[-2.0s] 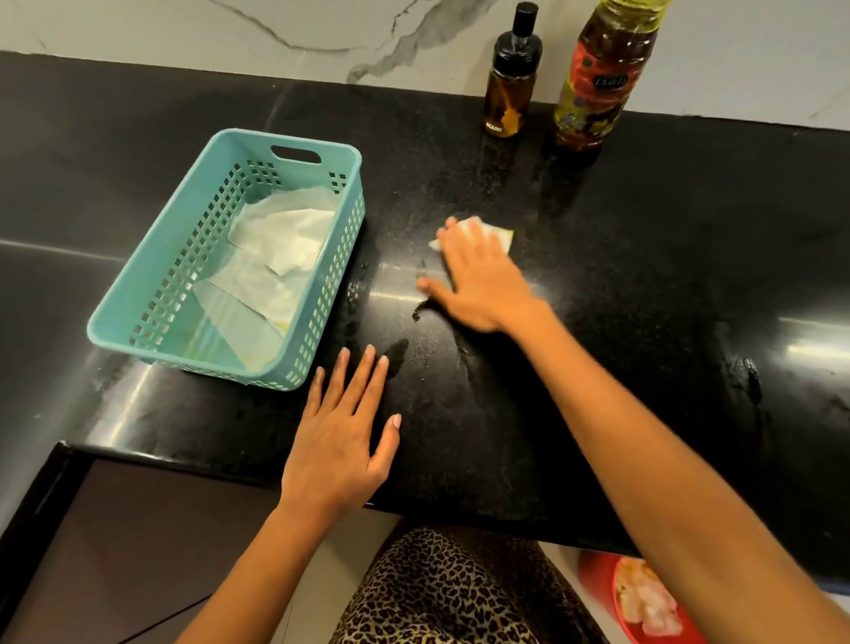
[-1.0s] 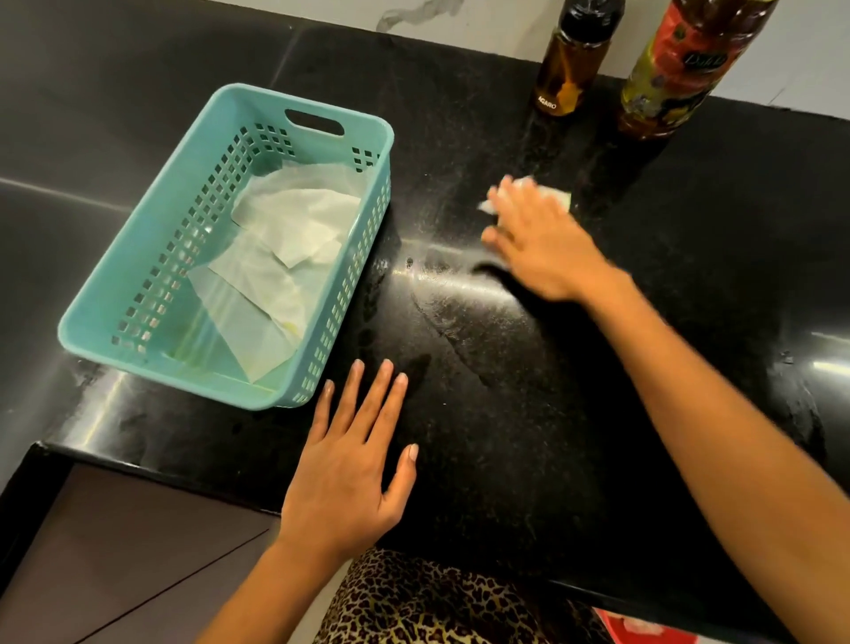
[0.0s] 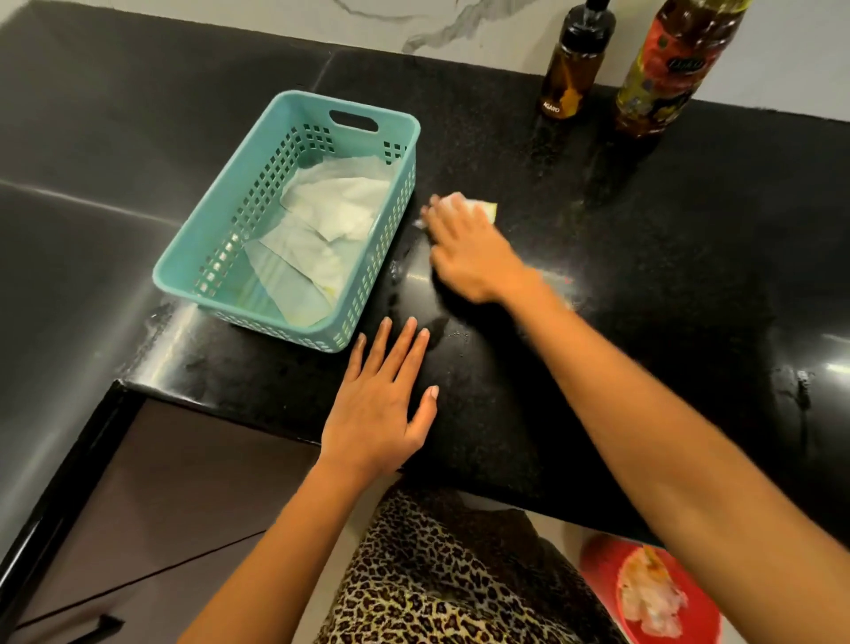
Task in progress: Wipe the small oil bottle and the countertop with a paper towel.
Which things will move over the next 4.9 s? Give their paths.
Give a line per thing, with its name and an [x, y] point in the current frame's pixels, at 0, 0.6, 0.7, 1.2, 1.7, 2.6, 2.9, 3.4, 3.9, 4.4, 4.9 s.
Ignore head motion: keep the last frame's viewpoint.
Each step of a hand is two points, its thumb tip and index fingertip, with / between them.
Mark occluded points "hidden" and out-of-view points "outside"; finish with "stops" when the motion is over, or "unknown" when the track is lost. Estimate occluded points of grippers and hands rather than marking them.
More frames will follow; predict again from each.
folded white paper towel: [467, 212] [466, 221] [445, 264] [489, 284] [431, 382] [526, 341] [576, 456] [588, 481] [718, 485] [822, 429] [818, 341]
left hand: [433, 386]/[421, 330] [433, 385]/[426, 334] [425, 402]/[424, 356] [352, 471]/[324, 401] [360, 482]/[324, 399] [391, 473]/[358, 393] [397, 480]/[362, 392] [437, 487]/[404, 396] [612, 464]/[574, 378] [613, 455]/[563, 373] [596, 442]/[560, 370]
right hand: [436, 252]/[432, 212] [427, 260]/[426, 219] [411, 302]/[402, 257] [445, 308]/[448, 261] [408, 431]/[397, 365] [451, 372]/[477, 323] [516, 487]/[536, 426] [533, 523]/[574, 449] [619, 517]/[668, 448] [699, 453]/[738, 391] [742, 360]/[764, 309]

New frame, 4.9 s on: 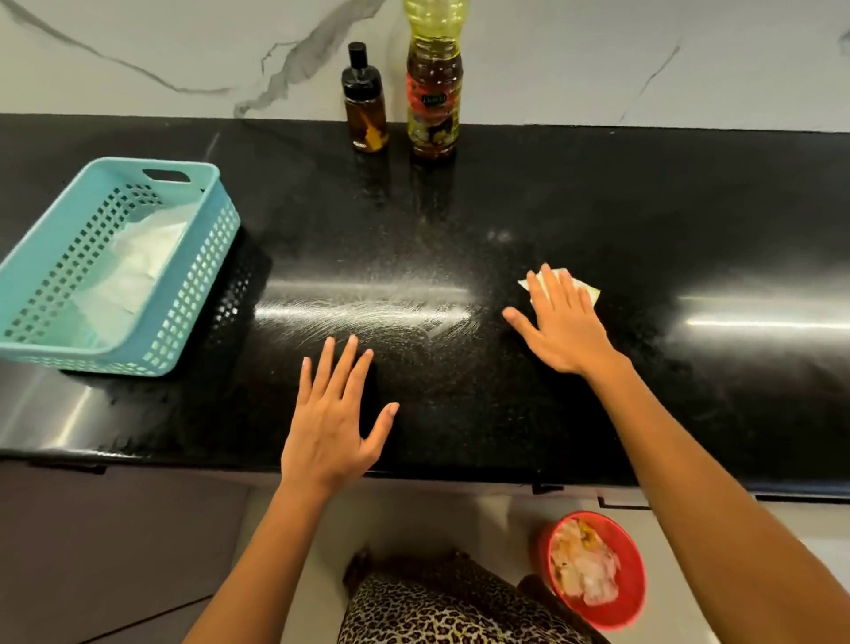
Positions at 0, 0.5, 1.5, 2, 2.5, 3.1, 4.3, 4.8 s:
folded white paper towel: [563, 287] [497, 346] [485, 287] [417, 429] [526, 578] [673, 643] [712, 614] hidden
left hand: [394, 402]/[366, 350] [392, 398]/[365, 344] [374, 417]/[346, 363] [298, 535]/[269, 475] [533, 523]/[558, 541] [682, 616]/[670, 599] [713, 589]/[710, 595] [718, 586]/[736, 591]
right hand: [508, 313]/[534, 272] [471, 380]/[471, 334] [427, 310]/[445, 273] [402, 463]/[386, 419] [519, 560]/[515, 540] [662, 621]/[676, 627] [728, 626]/[724, 602] [805, 586]/[816, 573]

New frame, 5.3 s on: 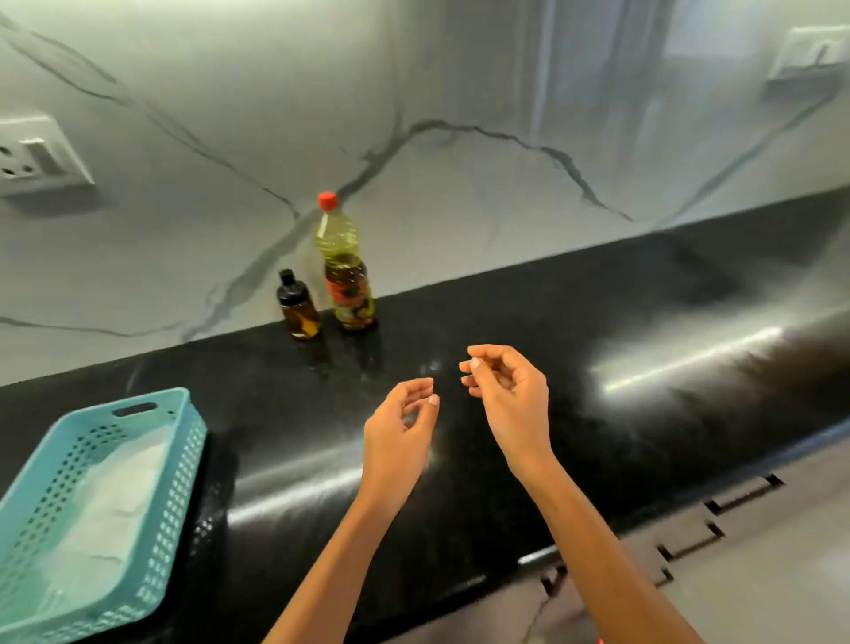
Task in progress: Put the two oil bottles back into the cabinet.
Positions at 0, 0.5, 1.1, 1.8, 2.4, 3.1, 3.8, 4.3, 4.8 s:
small oil bottle with black cap: [297, 308] [297, 308] [291, 303] [296, 329] [310, 449] [319, 500] [318, 537] hidden hidden
large oil bottle with red cap: [345, 268] [345, 268] [339, 267] [359, 276] [414, 373] [431, 418] [421, 440] [421, 440] hidden
left hand: [429, 389]/[430, 372] [329, 298]/[310, 289] [316, 298]/[274, 293] [321, 326]/[293, 324] [351, 452]/[309, 431] [360, 497]/[311, 472] [343, 423]/[240, 372] outside outside
right hand: [466, 355]/[459, 345] [358, 282]/[373, 265] [326, 297]/[351, 271] [342, 315]/[363, 288] [380, 437]/[412, 386] [398, 482]/[436, 421] [407, 394]/[465, 318] outside outside

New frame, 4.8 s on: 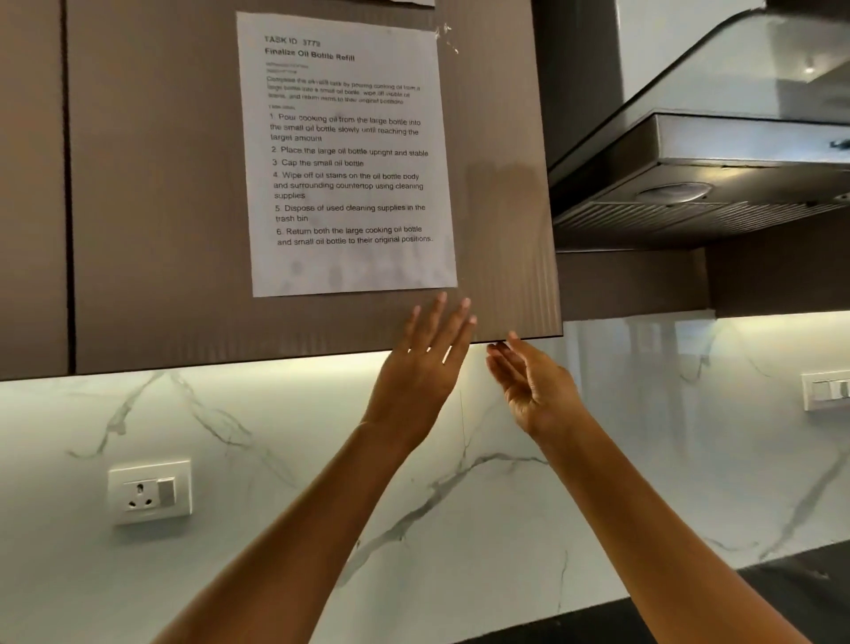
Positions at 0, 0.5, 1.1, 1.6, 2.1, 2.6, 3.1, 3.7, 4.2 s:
brown cabinet door with instruction sheet: [312, 159] [311, 159] [345, 72] outside outside outside outside outside outside
left hand: [432, 358]/[468, 312] [449, 342]/[489, 299] [518, 308]/[571, 292] unknown
right hand: [506, 335]/[510, 341] [534, 361]/[526, 305] [594, 331]/[640, 261] [726, 314]/[792, 171] unknown

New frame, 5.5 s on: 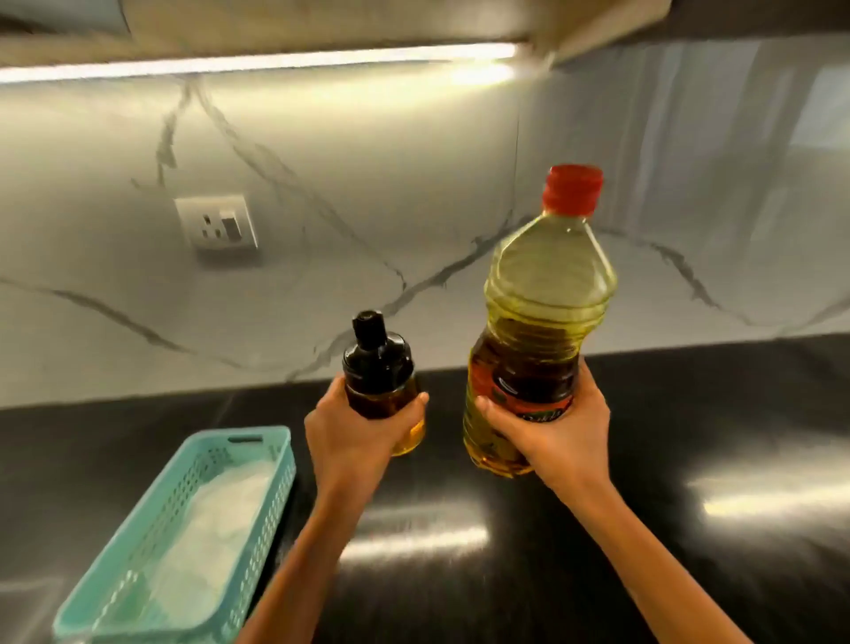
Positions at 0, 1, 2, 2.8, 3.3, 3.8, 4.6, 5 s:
small oil bottle with black cap: [384, 385] outside outside outside outside outside outside outside
large oil bottle with red cap: [538, 335] outside outside outside outside outside stops
left hand: [425, 394]/[384, 372] outside outside outside outside outside outside outside
right hand: [475, 403]/[526, 347] outside outside outside outside outside outside outside

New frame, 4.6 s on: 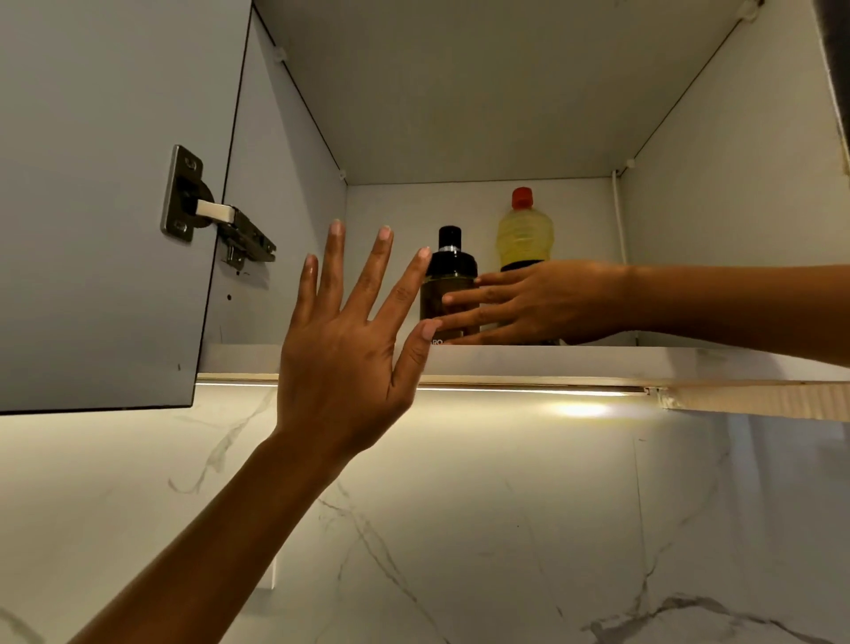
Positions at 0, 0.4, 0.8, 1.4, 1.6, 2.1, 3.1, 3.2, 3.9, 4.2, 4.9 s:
small oil bottle with black cap: [450, 289] [450, 311] [446, 312] [448, 291] [448, 291] [448, 291] [448, 291] [448, 291] hidden hidden hidden
brown cabinet door with instruction sheet: [106, 193] [106, 193] [106, 193] [106, 193] [106, 193] [106, 193] hidden hidden hidden outside [541, 151]
left hand: [432, 312]/[415, 245] [424, 317]/[411, 248] [423, 317]/[413, 254] [437, 384]/[373, 277] [376, 499]/[312, 293] unknown
right hand: [530, 316]/[447, 330] [520, 339]/[454, 340] [507, 343]/[449, 336] [493, 330]/[460, 273] [464, 423]/[431, 316] unknown

